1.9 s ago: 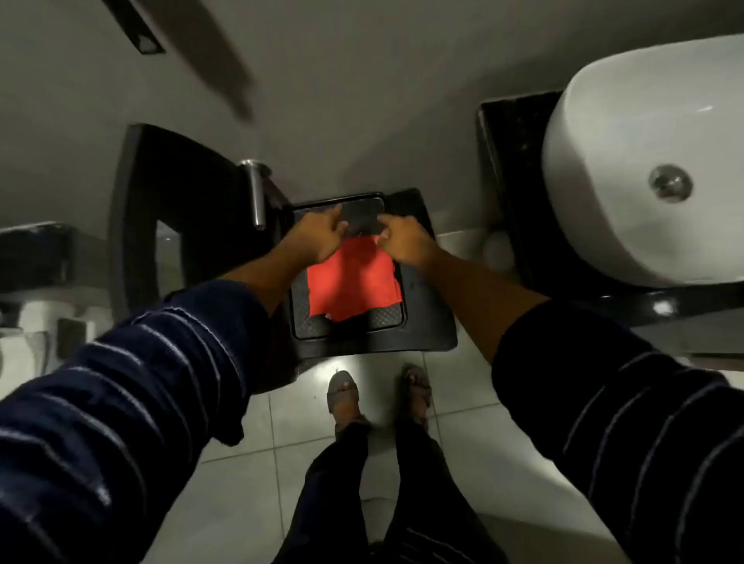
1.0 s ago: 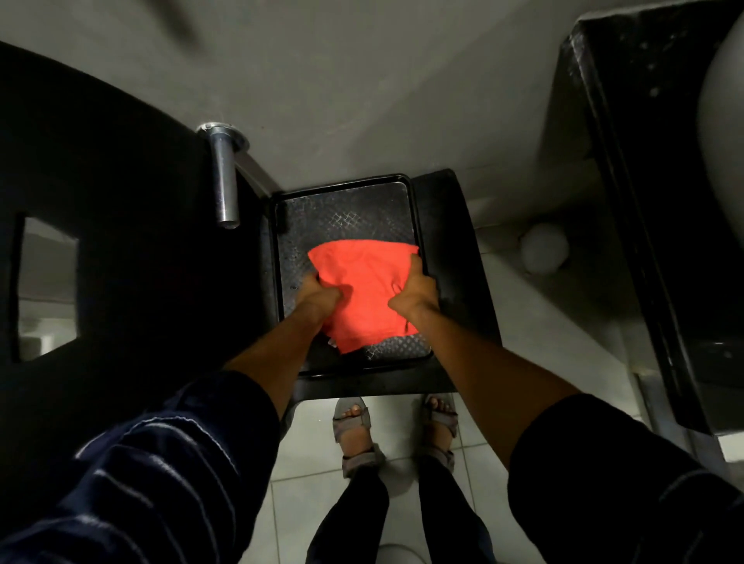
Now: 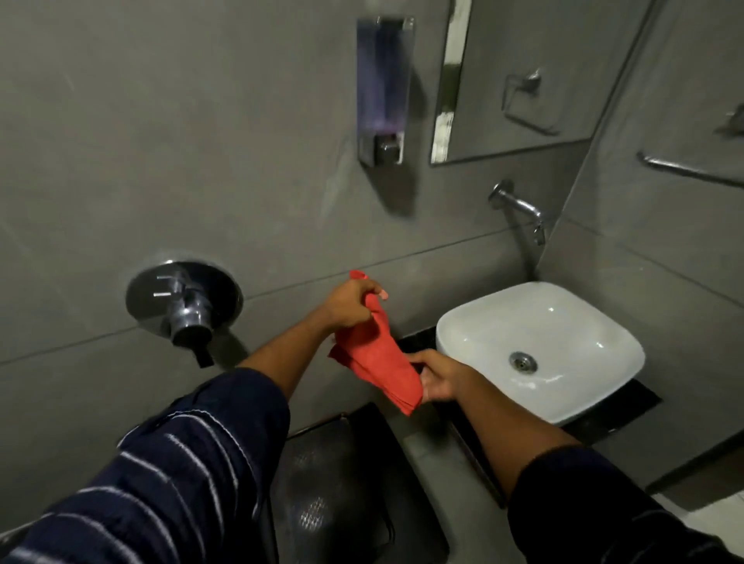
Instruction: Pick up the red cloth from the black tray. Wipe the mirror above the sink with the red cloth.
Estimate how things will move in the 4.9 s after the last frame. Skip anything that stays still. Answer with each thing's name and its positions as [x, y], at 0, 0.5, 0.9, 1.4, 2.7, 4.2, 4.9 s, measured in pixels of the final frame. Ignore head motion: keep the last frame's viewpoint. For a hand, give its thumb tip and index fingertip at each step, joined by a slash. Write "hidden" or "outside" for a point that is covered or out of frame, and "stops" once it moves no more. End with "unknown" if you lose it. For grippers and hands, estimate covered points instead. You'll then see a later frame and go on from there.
red cloth: [375, 349] [415, 285] [465, 250] [518, 138] outside outside outside
left hand: [361, 313]/[380, 296] [415, 232]/[412, 224] [459, 220]/[456, 209] [508, 138]/[514, 134] outside outside outside
right hand: [400, 359]/[394, 363] [459, 296]/[457, 293] [483, 262]/[477, 258] [507, 160]/[525, 145] outside outside outside

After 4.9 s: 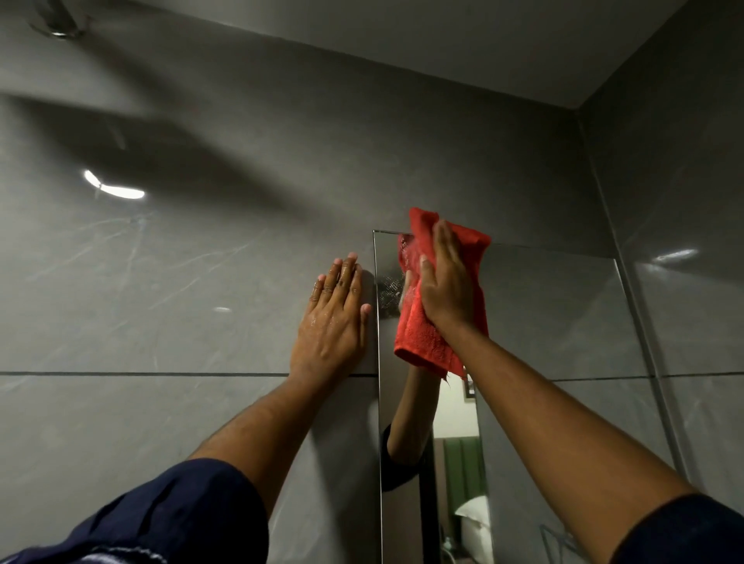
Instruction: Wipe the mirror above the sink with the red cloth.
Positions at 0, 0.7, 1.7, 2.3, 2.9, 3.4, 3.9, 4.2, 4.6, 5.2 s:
red cloth: [439, 291] [413, 295] [436, 451] outside outside outside outside outside outside outside
left hand: [366, 302]/[354, 261] [358, 298]/[343, 258] [372, 345]/[356, 301] [393, 470]/[367, 415] outside/[367, 522] outside/[366, 544] outside/[367, 543] outside/[367, 542] outside/[366, 544] [413, 506]/[385, 445]
right hand: [426, 250]/[446, 218] [383, 274]/[394, 227] [417, 470]/[379, 426] outside outside outside outside outside outside outside

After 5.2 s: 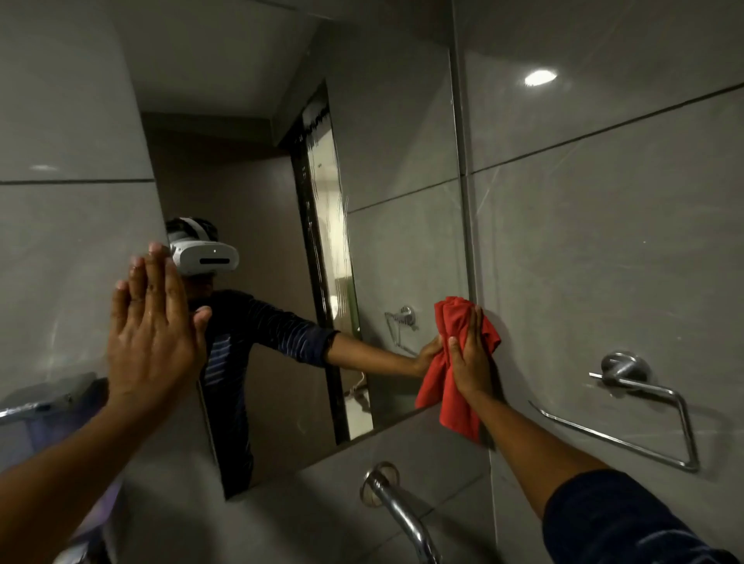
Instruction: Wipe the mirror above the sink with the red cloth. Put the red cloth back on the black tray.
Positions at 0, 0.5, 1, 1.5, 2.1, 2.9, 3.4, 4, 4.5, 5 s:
red cloth: [457, 363] [442, 234] [438, 191] [426, 116] [204, 68] [209, 244] [263, 449] outside hidden hidden
left hand: [208, 313]/[166, 264] [167, 198]/[118, 136] [150, 143]/[113, 77] [156, 103]/[107, 40] [130, 100]/[103, 40] [152, 297]/[119, 241] outside/[181, 538] outside unknown
right hand: [451, 339]/[476, 313] [432, 191]/[455, 165] [426, 152]/[446, 122] [410, 65]/[428, 46] [141, 24]/outside [157, 250]/[122, 195] [239, 476]/[180, 462] outside unknown

